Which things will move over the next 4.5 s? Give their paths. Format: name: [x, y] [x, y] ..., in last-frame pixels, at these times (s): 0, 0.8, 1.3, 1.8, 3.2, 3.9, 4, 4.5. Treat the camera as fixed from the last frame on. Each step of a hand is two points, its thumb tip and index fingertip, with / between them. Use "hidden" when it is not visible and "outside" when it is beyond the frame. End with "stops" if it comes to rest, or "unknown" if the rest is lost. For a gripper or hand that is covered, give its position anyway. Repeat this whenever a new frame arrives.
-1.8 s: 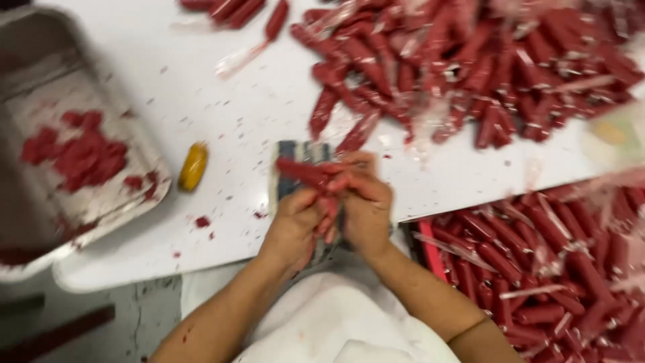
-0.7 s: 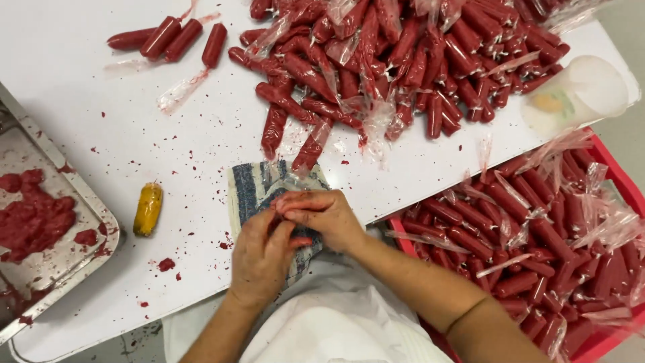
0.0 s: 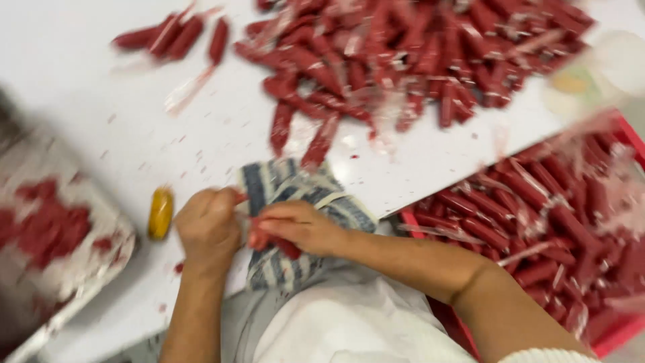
red sausage in plastic casing: [282, 243] [190, 70] stops
red sausage in plastic casing: [321, 142] [321, 142] [321, 142] [321, 142] [316, 171] [285, 226] [284, 228] [284, 244]
left hand: [229, 194]/[239, 195] [288, 165]/[287, 143] [347, 129]/[349, 109] [255, 184]/[255, 171] [301, 210]/[303, 158] [284, 248]/[286, 236] [282, 252]/[286, 237] [305, 262]/[266, 207]
right hand: [258, 229]/[253, 236] [513, 20]/[493, 16] [514, 28]/[513, 12] [497, 99]/[488, 89] [313, 144]/[293, 115] [303, 208]/[276, 202] [303, 199]/[288, 207] [257, 244]/[279, 243]

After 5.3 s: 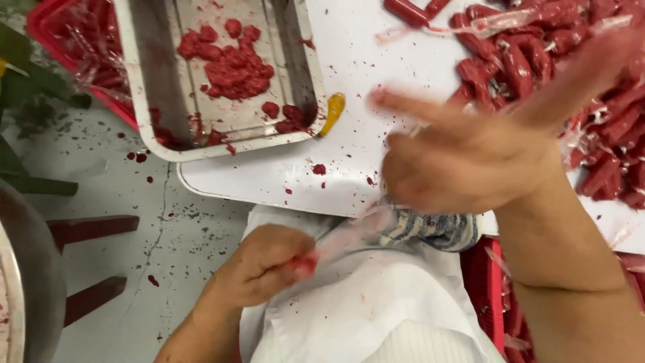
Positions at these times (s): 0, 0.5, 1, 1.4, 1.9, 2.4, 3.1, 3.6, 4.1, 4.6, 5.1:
red sausage in plastic casing: [297, 265] [286, 234] [378, 225] [403, 198] [431, 174] [377, 181] [395, 172] [417, 176] [415, 174] [427, 172] [392, 181]
blue and white striped towel: [428, 217] [412, 187] [407, 161] stops
left hand: [308, 266]/[299, 271] [293, 225]/[306, 240] [406, 187]/[412, 207] [486, 158]/[492, 154] [508, 165]/[508, 169] [338, 217]/[331, 230] [454, 184]/[454, 181] [433, 151]/[428, 155] [441, 204]/[426, 172] [442, 175]/[437, 137] [431, 141]/[421, 146]
right hand: [384, 164]/[398, 190] [412, 195]/[412, 158] [452, 178]/[415, 184] [444, 160]/[422, 176] [452, 172]/[449, 181] [392, 217]/[390, 212] [467, 162]/[462, 168] [446, 165]/[436, 173] [431, 181]/[421, 179] [417, 173]/[451, 146] [418, 175]/[401, 190]

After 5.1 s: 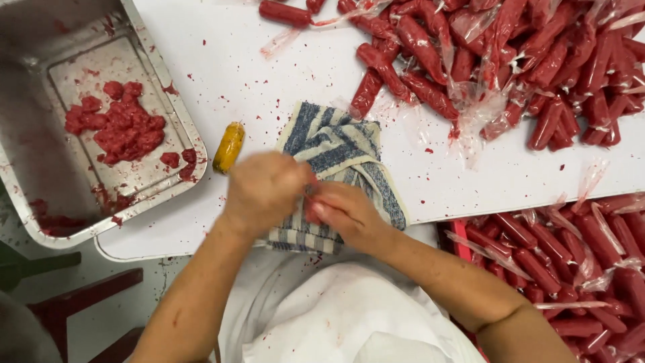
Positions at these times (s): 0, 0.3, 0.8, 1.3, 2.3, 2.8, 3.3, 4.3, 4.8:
red sausage in plastic casing: [313, 205] [312, 44] hidden hidden hidden hidden hidden hidden hidden
red sausage in plastic casing: [384, 71] [384, 71] [384, 71] [359, 182] [327, 222] [311, 237] [181, 354] [319, 242] [328, 215]
left hand: [308, 172]/[308, 174] [292, 149]/[276, 121] [305, 158]/[301, 135] [316, 162]/[330, 134] [352, 245]/[329, 231] [313, 273]/[315, 239] outside/[202, 357] [302, 227]/[311, 249] [241, 222]/[272, 211]
right hand: [315, 204]/[312, 219] [334, 9]/[320, 2] [428, 122]/[384, 112] [428, 92]/[419, 117] [352, 209]/[351, 217] [384, 157]/[330, 188] [301, 166]/[303, 130] [327, 238]/[320, 253] [328, 219]/[329, 223]

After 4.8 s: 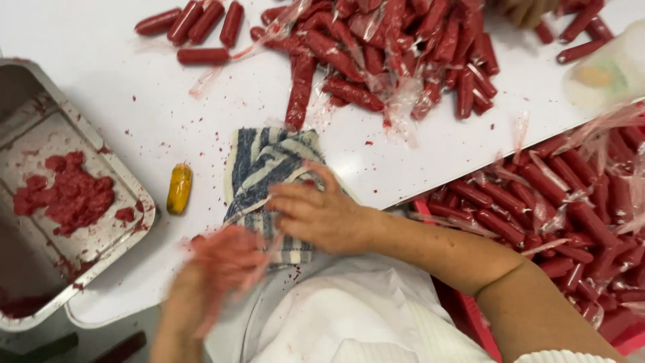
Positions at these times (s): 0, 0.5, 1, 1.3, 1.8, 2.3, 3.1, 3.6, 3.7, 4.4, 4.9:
red sausage in plastic casing: [287, 220] [292, 201] [309, 242] [279, 224] [282, 211] [290, 200] [274, 199] hidden hidden hidden hidden
red sausage in plastic casing: [299, 93] [299, 93] [299, 93] [299, 93] [299, 93] [299, 93] [299, 93] [299, 93] [299, 93] [304, 144] [290, 205]
left hand: [198, 247]/[233, 230] [281, 261]/[300, 260] [272, 249]/[277, 248] [289, 212]/[308, 222] [243, 205]/[256, 207] [301, 219]/[279, 207] [226, 167]/[236, 169] [249, 175]/[234, 149] [252, 174]/[240, 149] [261, 164]/[265, 124] [296, 217]/[299, 211]
right hand: [283, 223]/[286, 227] [279, 245]/[280, 241] [312, 260]/[308, 265] [302, 197]/[301, 199] [281, 210]/[281, 219] [286, 204]/[278, 200] [253, 153]/[247, 187] [257, 23]/outside [299, 55]/[266, 61] [329, 38]/[323, 64] [325, 186]/[284, 166]

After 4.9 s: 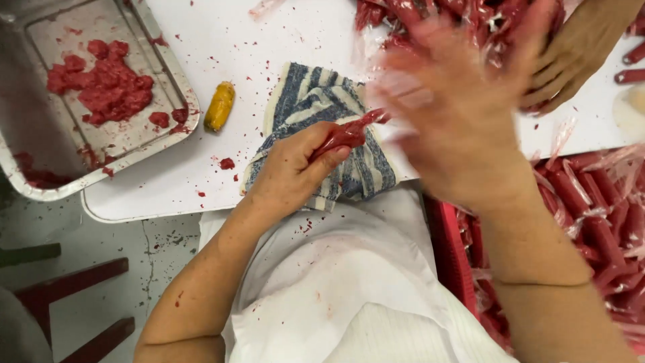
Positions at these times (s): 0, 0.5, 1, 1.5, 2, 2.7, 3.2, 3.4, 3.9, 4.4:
red sausage in plastic casing: [341, 138] [311, 153] [295, 166] [280, 181] [175, 248] [284, 169] [313, 161] [306, 166] [330, 233] [292, 131]
left hand: [345, 150]/[345, 147] [318, 158]/[316, 160] [316, 167]/[288, 173] [280, 177]/[266, 195] [129, 247]/[165, 258] [256, 148]/[284, 166] [192, 166]/[237, 155] [285, 209]/[301, 219] [314, 206]/[314, 215] [320, 140]/[330, 160]
right hand: [390, 119]/[369, 78] [342, 118]/[339, 138] [306, 130]/[316, 140] [277, 153]/[300, 145] [91, 42]/[70, 55] [285, 155]/[287, 175] [304, 160]/[306, 163] [286, 200]/[290, 201] [350, 224]/[343, 229] [329, 121]/[324, 125]

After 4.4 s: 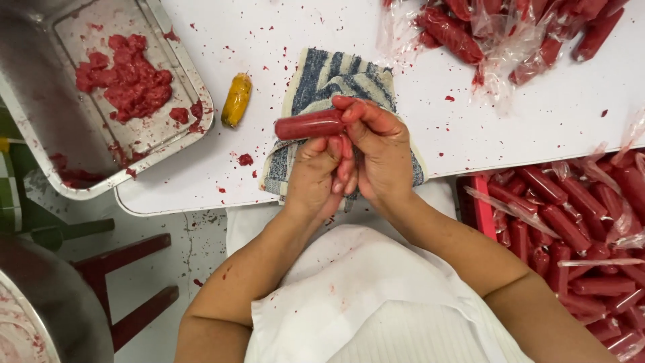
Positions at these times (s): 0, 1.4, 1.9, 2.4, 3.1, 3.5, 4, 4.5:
red sausage in plastic casing: [309, 125] [360, 138] [339, 120] outside outside hidden hidden hidden
red sausage in plastic casing: hidden hidden hidden hidden [517, 20] [368, 115] [330, 156] [359, 149]
left hand: [338, 136]/[350, 157] [340, 148]/[336, 135] [278, 88]/[286, 91] [317, 124]/[316, 102] [313, 116]/[316, 102] [373, 130]/[370, 123] [343, 163]/[327, 171] [257, 123]/[249, 90]
right hand: [347, 117]/[343, 121] [331, 154]/[350, 123] [333, 54]/[321, 89] outside outside [446, 54]/[449, 21] [366, 125]/[366, 140] [407, 146]/[403, 153]

